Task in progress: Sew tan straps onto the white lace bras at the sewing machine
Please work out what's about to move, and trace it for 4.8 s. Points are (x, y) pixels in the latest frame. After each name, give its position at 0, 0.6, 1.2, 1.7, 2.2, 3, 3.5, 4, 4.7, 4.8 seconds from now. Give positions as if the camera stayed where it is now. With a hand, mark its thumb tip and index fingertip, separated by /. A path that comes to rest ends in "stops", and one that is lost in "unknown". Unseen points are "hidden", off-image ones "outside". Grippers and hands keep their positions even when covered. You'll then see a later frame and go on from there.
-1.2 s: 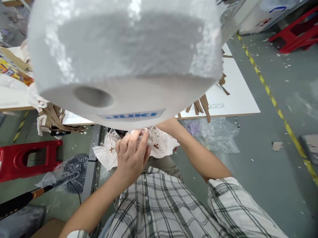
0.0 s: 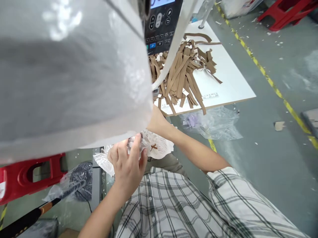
white lace bra with tan bow: (144, 143) (141, 149) (136, 151) (134, 154) (131, 168) (150, 192) (145, 181) (164, 173) (156, 178) (156, 178)
left hand: (143, 149)/(139, 135) (123, 140)/(123, 139) (121, 140)/(120, 144) (123, 144)/(120, 149) (123, 162)/(116, 174) (142, 181)/(145, 160) (132, 169)/(135, 153) (154, 157)/(152, 165) (147, 157)/(144, 164) (148, 158)/(144, 165)
right hand: (137, 114)/(134, 114) (135, 115)/(131, 113) (133, 116)/(129, 116) (135, 122)/(136, 124) (149, 199)/(140, 195) (157, 173)/(153, 164) (170, 155)/(169, 157) (162, 122)/(160, 121) (176, 77)/(174, 79) (179, 78)/(176, 79)

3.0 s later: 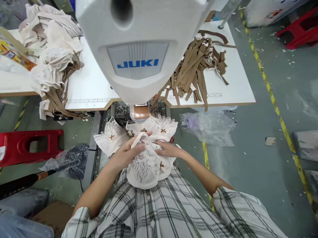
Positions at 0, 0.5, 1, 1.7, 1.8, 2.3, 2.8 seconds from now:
white lace bra with tan bow: (147, 162) (144, 152) (163, 146) (155, 148) (155, 147) (148, 157) (149, 153)
tan strap: hidden hidden hidden hidden (191, 72) (164, 120) (153, 127)
left hand: (145, 144)/(149, 132) (136, 137)/(139, 127) (157, 131)/(152, 140) (151, 129)/(146, 137) (152, 130)/(146, 138) (146, 137)/(147, 136) (149, 136)/(145, 145)
right hand: (154, 152)/(151, 146) (169, 135)/(168, 138) (169, 102)/(167, 104) (188, 67)/(187, 69) (191, 68)/(188, 69) (163, 130)/(158, 122) (152, 129)/(142, 137)

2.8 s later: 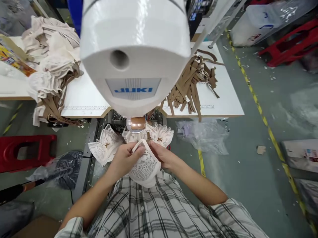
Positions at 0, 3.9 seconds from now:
white lace bra with tan bow: (145, 165) (141, 137)
left hand: (145, 147)/(140, 156) (130, 127)/(134, 124)
right hand: (149, 140)/(138, 148) (139, 103)/(138, 104)

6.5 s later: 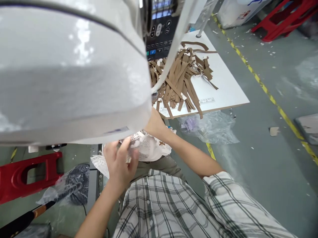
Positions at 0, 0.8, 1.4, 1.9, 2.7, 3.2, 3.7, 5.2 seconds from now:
white lace bra with tan bow: (144, 147) (140, 148) (138, 150) (163, 165) (172, 145) (151, 147) (167, 141) (167, 141)
white lace bra with tan bow: (99, 162) (99, 162) (99, 162) (99, 162) (99, 162) (100, 173) (125, 190) (221, 213)
tan strap: hidden (143, 125) (143, 124) (147, 134) (209, 110) hidden hidden hidden
left hand: (135, 149)/(130, 137) (127, 142)/(124, 137) (122, 142)/(120, 139) (141, 157)/(143, 159) (139, 151)/(143, 144) (110, 162)/(107, 159) (125, 174)/(121, 185) (162, 155)/(159, 161)

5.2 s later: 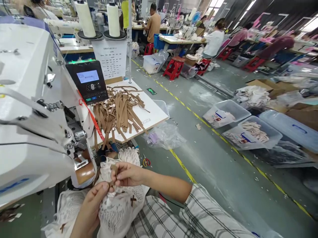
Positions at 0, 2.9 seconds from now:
white lace bra with tan bow: (117, 205) (89, 193)
left hand: (110, 182)/(112, 189) (78, 185)/(85, 179)
right hand: (119, 177)/(114, 172) (82, 156)/(86, 156)

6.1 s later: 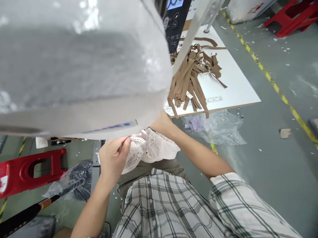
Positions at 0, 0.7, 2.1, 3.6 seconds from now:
white lace bra with tan bow: (135, 149) (134, 150) (134, 166) (154, 176)
left hand: (127, 139)/(131, 136) (124, 139)/(128, 136) (124, 160)/(125, 163) (142, 159)/(143, 160)
right hand: (139, 112)/(140, 113) (139, 114)/(136, 114) (151, 198)/(146, 186) (168, 108)/(162, 107)

